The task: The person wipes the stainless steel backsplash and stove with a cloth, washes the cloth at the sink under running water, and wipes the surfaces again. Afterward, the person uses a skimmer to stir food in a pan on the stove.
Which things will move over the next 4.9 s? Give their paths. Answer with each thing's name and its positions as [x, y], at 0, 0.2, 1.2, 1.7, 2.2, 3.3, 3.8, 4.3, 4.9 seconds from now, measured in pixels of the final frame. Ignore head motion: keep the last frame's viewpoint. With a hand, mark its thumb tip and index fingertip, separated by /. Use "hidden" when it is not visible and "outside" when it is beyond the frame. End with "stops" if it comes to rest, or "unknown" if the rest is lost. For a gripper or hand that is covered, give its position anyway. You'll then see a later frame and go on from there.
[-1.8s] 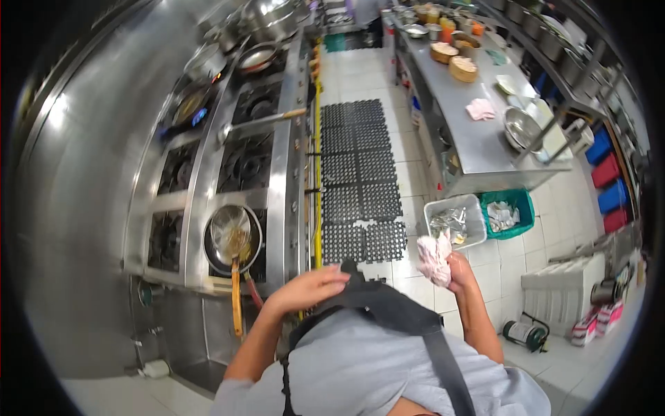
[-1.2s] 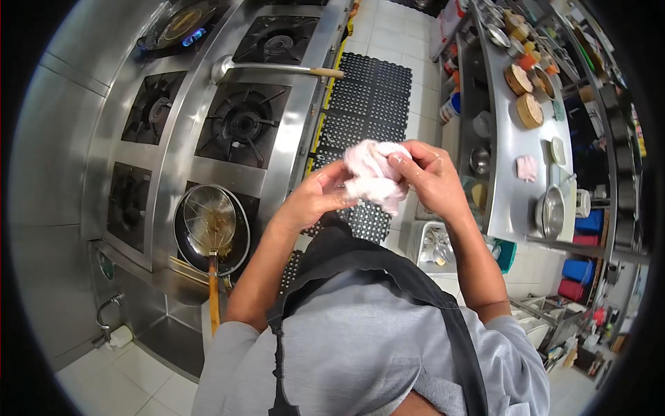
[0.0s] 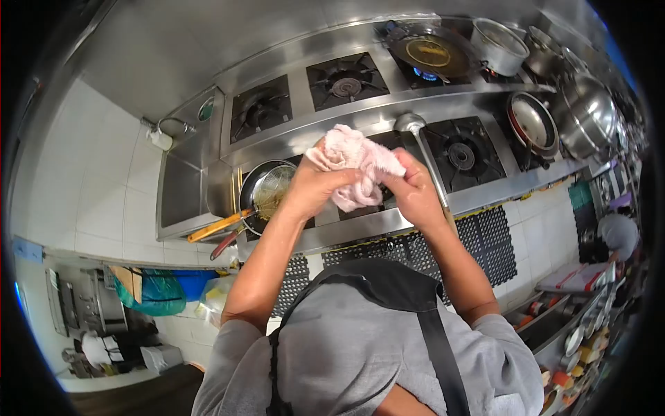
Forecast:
pink cloth: [355, 164] [344, 156] [268, 112] outside [203, 64] outside [228, 56] outside [284, 38]
left hand: [360, 170]/[356, 141] [311, 175]/[313, 159] [231, 81]/[234, 90] [218, 139]/[209, 138] [217, 142]/[213, 138] [220, 143]/[212, 144] [216, 145]/[210, 144] [219, 141]/[210, 142] [219, 141]/[213, 142]
right hand: [378, 176]/[378, 167] [380, 135]/[374, 129] [266, 99]/[255, 111] outside [218, 67]/[210, 59] outside [235, 59]/[228, 56] outside [293, 44]/[289, 45]

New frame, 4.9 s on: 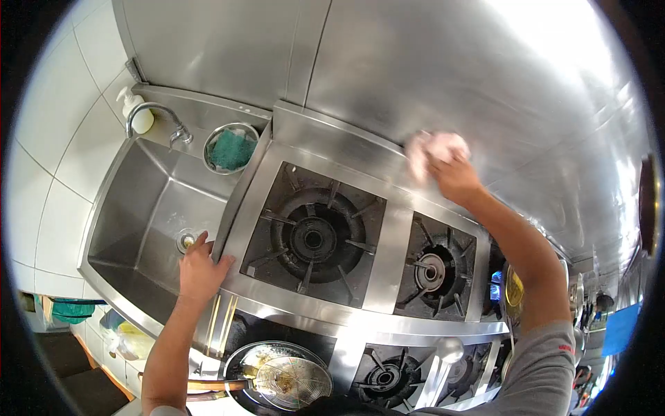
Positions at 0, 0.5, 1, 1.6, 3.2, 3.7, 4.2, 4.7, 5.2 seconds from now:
pink cloth: [434, 152] [366, 81] [557, 61] hidden hidden [534, 210] [547, 166] [555, 111] hidden
right hand: [440, 179]/[431, 169] [383, 97]/[371, 80] [510, 42]/[521, 31] unknown

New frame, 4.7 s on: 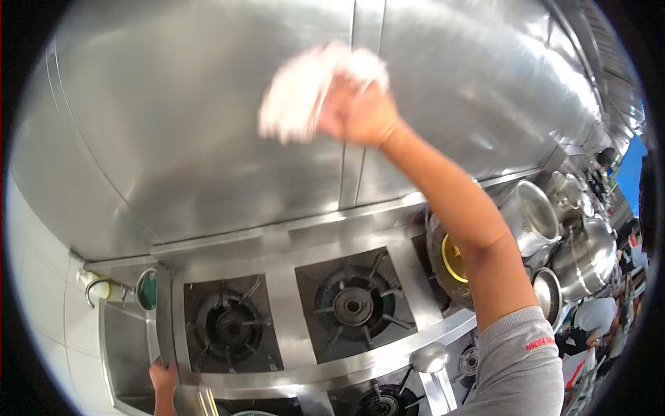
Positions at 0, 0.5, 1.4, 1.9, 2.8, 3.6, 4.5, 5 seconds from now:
pink cloth: [312, 88] [93, 11] hidden [246, 59] [388, 210] [389, 230] [261, 257] [199, 272]
left hand: [168, 368]/[164, 361] [167, 365]/[160, 362] [176, 365]/[164, 355] [173, 365]/[167, 356] [174, 365]/[166, 356] [178, 364]/[171, 361] [170, 354]/[166, 358] [165, 351]/[158, 353]
right hand: [325, 123]/[326, 96] [124, 11]/outside unknown

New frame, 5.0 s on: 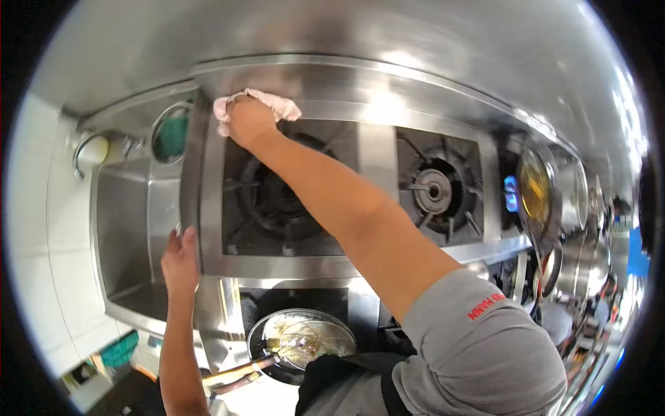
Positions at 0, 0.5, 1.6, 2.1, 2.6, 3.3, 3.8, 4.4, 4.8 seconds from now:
pink cloth: [258, 107] [481, 142] [353, 208] [384, 224] [375, 118] [214, 207] [405, 263] [436, 101] [206, 81]
left hand: [190, 229]/[174, 232] [187, 226]/[186, 250] [192, 230]/[187, 249] [192, 225]/[189, 244] [191, 223]/[188, 231] [177, 224]/[187, 235] [182, 221]/[181, 235] stops
right hand: [229, 121]/[234, 114] [473, 133]/[479, 128] [344, 194]/[351, 171] [361, 255]/[373, 219] [364, 133]/[367, 113] [212, 242]/[204, 236] [403, 287]/[392, 283] [442, 81]/[450, 78] [206, 88]/[210, 75]

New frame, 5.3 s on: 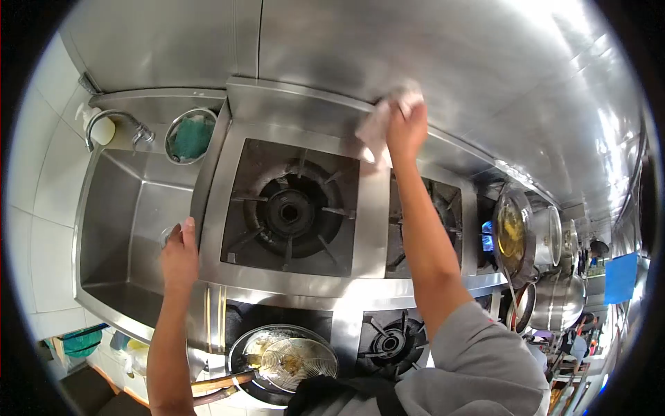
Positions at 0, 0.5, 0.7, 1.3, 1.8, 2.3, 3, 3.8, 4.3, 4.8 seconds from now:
pink cloth: [384, 123] [259, 104] [233, 107] [235, 205] [338, 141] [470, 183] [361, 293] [361, 301] [440, 138] [426, 297]
left hand: [187, 220]/[178, 227] [188, 220]/[191, 237] [186, 220]/[191, 237] [179, 221]/[178, 219] [178, 224]/[170, 226] [164, 222]/[155, 222] [166, 222]/[165, 232] [177, 222]/[174, 235] [178, 223]/[175, 233] [180, 222]/[176, 221]
right hand: [397, 104]/[407, 103] [252, 106]/[267, 83] [226, 105]/[238, 89] [225, 186]/[223, 187] [321, 150]/[324, 142] [463, 183]/[469, 180] [364, 297]/[368, 281] [360, 313]/[362, 302] [432, 132]/[438, 132] [422, 287]/[421, 286]

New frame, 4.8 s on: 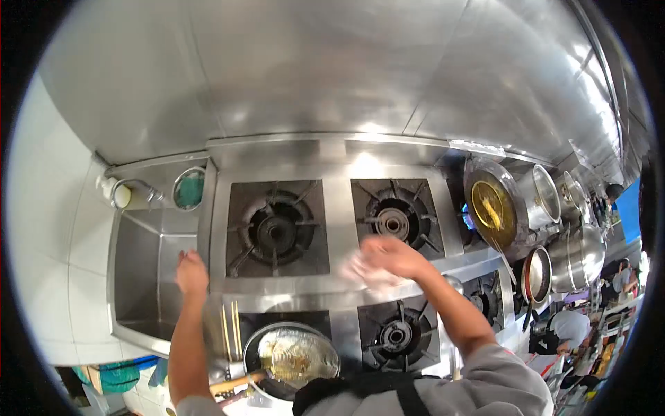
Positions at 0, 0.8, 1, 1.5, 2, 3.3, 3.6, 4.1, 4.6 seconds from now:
pink cloth: [372, 270] outside outside outside hidden outside [370, 408] [381, 409] [381, 409]
black frying pan with red handle: [291, 360] [291, 360] [291, 360] [288, 349] [289, 354] [273, 216] stops
wire skimmer with wooden handle: [299, 360] [299, 360] [299, 360] [299, 360] [295, 351] [279, 218] stops
left hand: [191, 251]/[189, 253] outside outside [248, 413]/[228, 403] outside [240, 340]/[233, 322] [351, 409]/[360, 395] [414, 414]/[418, 405] [513, 301]/[508, 301]
right hand: [364, 262]/[367, 262] outside [440, 414]/outside outside outside [390, 410]/[380, 409] outside/[399, 410] outside outside

